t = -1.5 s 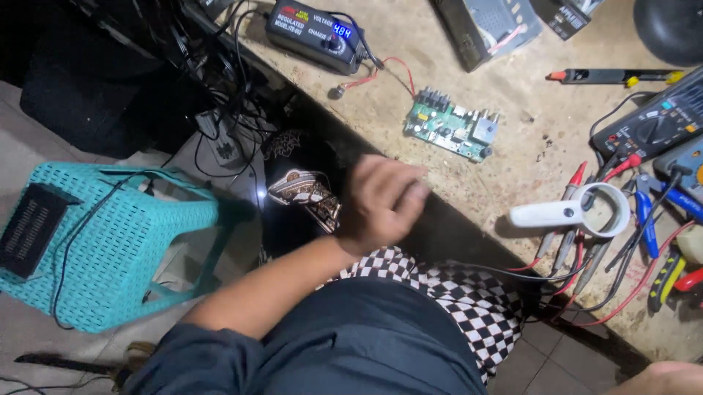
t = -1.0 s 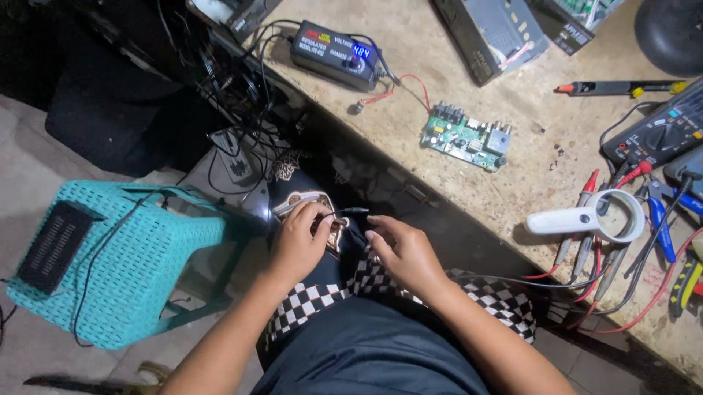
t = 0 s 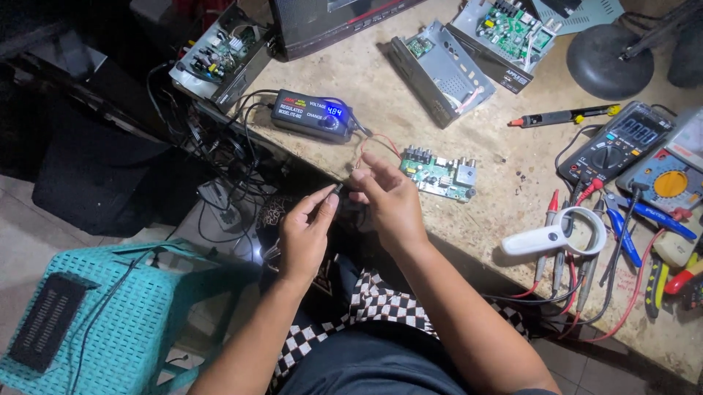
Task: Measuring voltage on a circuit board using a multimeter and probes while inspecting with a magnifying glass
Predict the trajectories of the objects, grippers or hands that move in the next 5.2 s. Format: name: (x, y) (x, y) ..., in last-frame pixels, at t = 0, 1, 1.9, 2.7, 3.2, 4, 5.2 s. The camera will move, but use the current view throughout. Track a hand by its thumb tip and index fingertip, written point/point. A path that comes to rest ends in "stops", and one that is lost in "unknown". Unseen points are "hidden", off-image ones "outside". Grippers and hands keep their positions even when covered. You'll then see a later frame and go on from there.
left hand: (333, 196)/(332, 186) (349, 183)/(336, 174) (338, 193)/(339, 177) (345, 193)/(343, 179) (345, 194)/(341, 178) (341, 198)/(337, 183) (342, 204)/(337, 185)
right hand: (351, 174)/(364, 155) (356, 174)/(347, 172) (355, 170)/(354, 178) (358, 172)/(356, 176) (356, 173)/(355, 179) stops

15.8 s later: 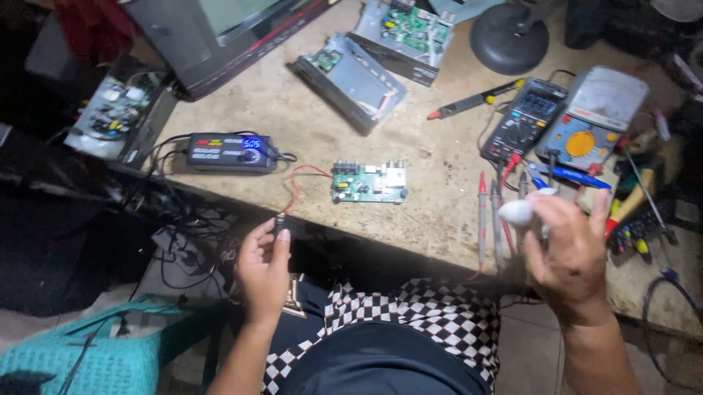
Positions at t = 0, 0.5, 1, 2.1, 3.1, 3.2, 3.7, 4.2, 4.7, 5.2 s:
white magnifying glass: (527, 208) (598, 222) (592, 239) stops
red-tipped multimeter probe: (482, 214) (482, 214) (482, 214) (375, 275) (376, 315) (378, 315) (468, 236) (455, 209) (448, 216) (419, 234)
black-tipped multimeter probe: (497, 217) (497, 217) (497, 217) (384, 251) (363, 262) (360, 264) (289, 226) (331, 174) stops
left hand: (284, 235)/(274, 222) (285, 232)/(274, 219) (293, 237)/(274, 220) (364, 251)/(368, 239) (359, 278)/(358, 276) (359, 279)/(366, 264) (323, 214)/(328, 200) (351, 171)/(346, 165) stops
right hand: (517, 225)/(530, 201) (581, 220)/(614, 206) (477, 234)/(487, 218) (391, 287)/(396, 271) (372, 293)/(360, 281) (374, 292)/(362, 283) (436, 220)/(440, 204) (429, 193)/(430, 184) (418, 197)/(424, 188) (388, 212)/(394, 208)

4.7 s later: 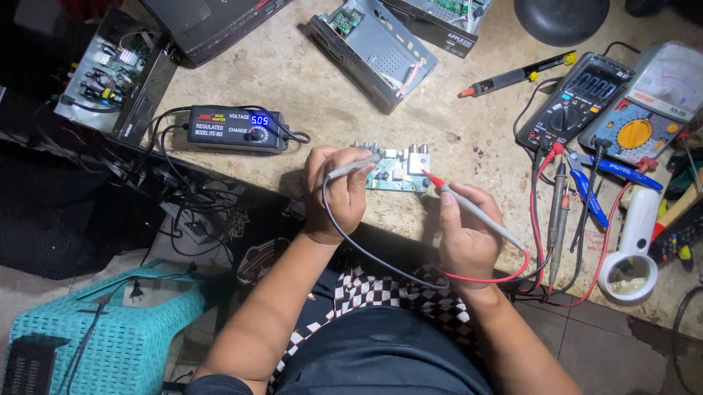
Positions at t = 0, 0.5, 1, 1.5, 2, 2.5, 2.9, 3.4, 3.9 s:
red-tipped multimeter probe: (470, 206) (437, 224) (435, 229) (427, 231) (425, 229) (422, 226) (421, 223) (425, 218) (427, 217)
right hand: (444, 193)/(452, 182) (409, 207)/(416, 203) (411, 209)/(418, 206) (400, 206)/(406, 202) (398, 204)/(402, 200) stops

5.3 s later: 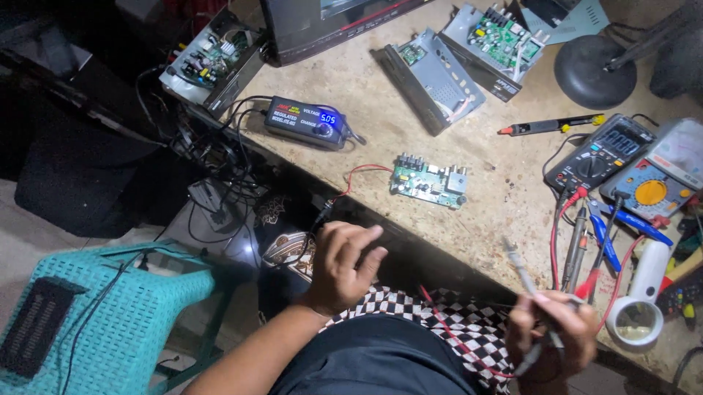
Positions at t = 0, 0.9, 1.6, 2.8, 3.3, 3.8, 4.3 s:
red-tipped multimeter probe: (560, 320) (578, 262) (580, 261) hidden (662, 222) stops
black-tipped multimeter probe: (529, 285) (574, 247) (576, 241) hidden (604, 207) stops
black two-pin mains plug: hidden (242, 180) (243, 176) (271, 85) (265, 87) (278, 66) (291, 76)
left hand: (381, 250)/(378, 230) (242, 180)/(244, 173) (245, 173)/(245, 170) (261, 100)/(257, 104) (265, 109)/(254, 99) (270, 86)/(266, 74) (273, 83)/(280, 80)
right hand: (532, 299)/(540, 300) (571, 292)/(577, 244) (587, 285)/(594, 241) (528, 203)/(537, 172) (487, 106)/(495, 83) (454, 210)/(460, 161) (482, 197)/(461, 158)

